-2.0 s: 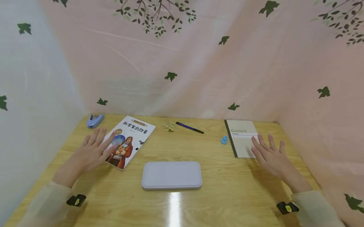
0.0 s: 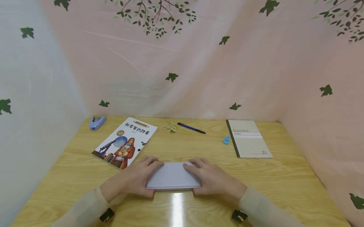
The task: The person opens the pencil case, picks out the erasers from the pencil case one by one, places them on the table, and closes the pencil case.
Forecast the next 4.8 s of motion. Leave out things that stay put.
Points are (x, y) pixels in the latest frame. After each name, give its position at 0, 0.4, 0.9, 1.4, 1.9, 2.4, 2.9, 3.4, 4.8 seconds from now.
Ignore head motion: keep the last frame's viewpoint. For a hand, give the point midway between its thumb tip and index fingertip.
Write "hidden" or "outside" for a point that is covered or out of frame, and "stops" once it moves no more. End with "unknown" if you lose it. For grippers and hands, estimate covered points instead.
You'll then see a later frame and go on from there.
lavender plastic pencil case: (173, 175) (174, 176) (175, 176) (175, 175) (176, 170) (176, 168) stops
black eraser: hidden hidden hidden hidden (193, 172) (193, 172) (193, 172) (193, 172) (207, 168)
left hand: (160, 177) (161, 178) (160, 179) (157, 171) (152, 168) (153, 165) stops
right hand: (188, 176) (188, 177) (188, 176) (191, 162) (202, 146) (202, 153) (203, 161) (196, 171) (209, 168)

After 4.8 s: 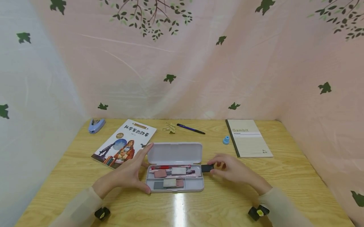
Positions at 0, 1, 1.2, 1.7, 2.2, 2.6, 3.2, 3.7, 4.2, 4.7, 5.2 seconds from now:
black eraser: (207, 168) (218, 167) stops
white eraser: (179, 171) (179, 171) (179, 171) (179, 171) (179, 171) (179, 171) (178, 171) (178, 171) (186, 172) (227, 163) (239, 169)
right hand: (209, 169) (221, 167) (220, 167) (216, 167) (194, 170) (182, 171) (182, 171) (182, 171) (191, 172) (231, 164) (243, 168)

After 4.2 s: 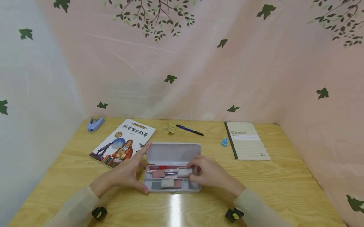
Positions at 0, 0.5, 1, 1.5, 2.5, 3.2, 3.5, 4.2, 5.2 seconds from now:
white eraser: (185, 172) (226, 164) (238, 170) stops
right hand: (190, 172) (230, 166) (241, 170) (240, 170) (221, 153) (174, 166) (163, 170) (160, 174) (161, 173)

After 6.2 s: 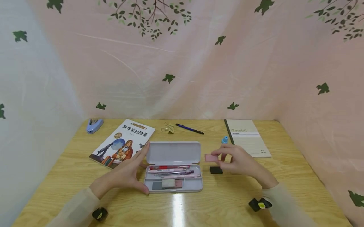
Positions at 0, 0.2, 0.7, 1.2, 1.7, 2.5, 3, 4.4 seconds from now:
pink eraser: (212, 158) (230, 159) (255, 166) (256, 169) stops
right hand: (216, 160) (234, 161) (258, 167) (260, 170) (256, 165) (207, 172) (177, 183) (173, 184)

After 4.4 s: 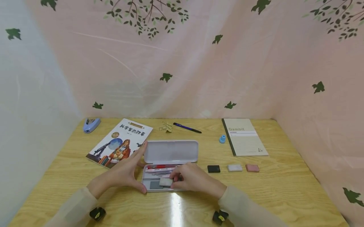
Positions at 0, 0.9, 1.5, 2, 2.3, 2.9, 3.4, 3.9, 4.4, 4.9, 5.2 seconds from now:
grayish-white eraser: (166, 182) (167, 183) (199, 175) (219, 179) (217, 179) (215, 181) stops
right hand: (171, 183) (174, 183) (206, 177) (225, 180) (223, 180) (221, 182) (219, 176) (191, 175) (176, 182) stops

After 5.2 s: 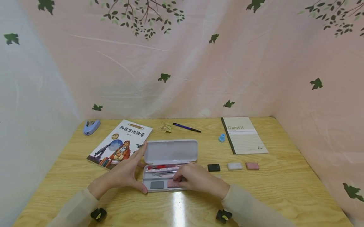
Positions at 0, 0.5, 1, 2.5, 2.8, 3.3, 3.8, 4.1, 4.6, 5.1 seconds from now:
pink eraser: (173, 183) (173, 184) (173, 184) (206, 174) (229, 172) (236, 179) (235, 179) (235, 179) (235, 179) hidden
right hand: (175, 183) (176, 183) (175, 184) (209, 175) (233, 172) (239, 177) (238, 176) (240, 174) (235, 167) (195, 172)

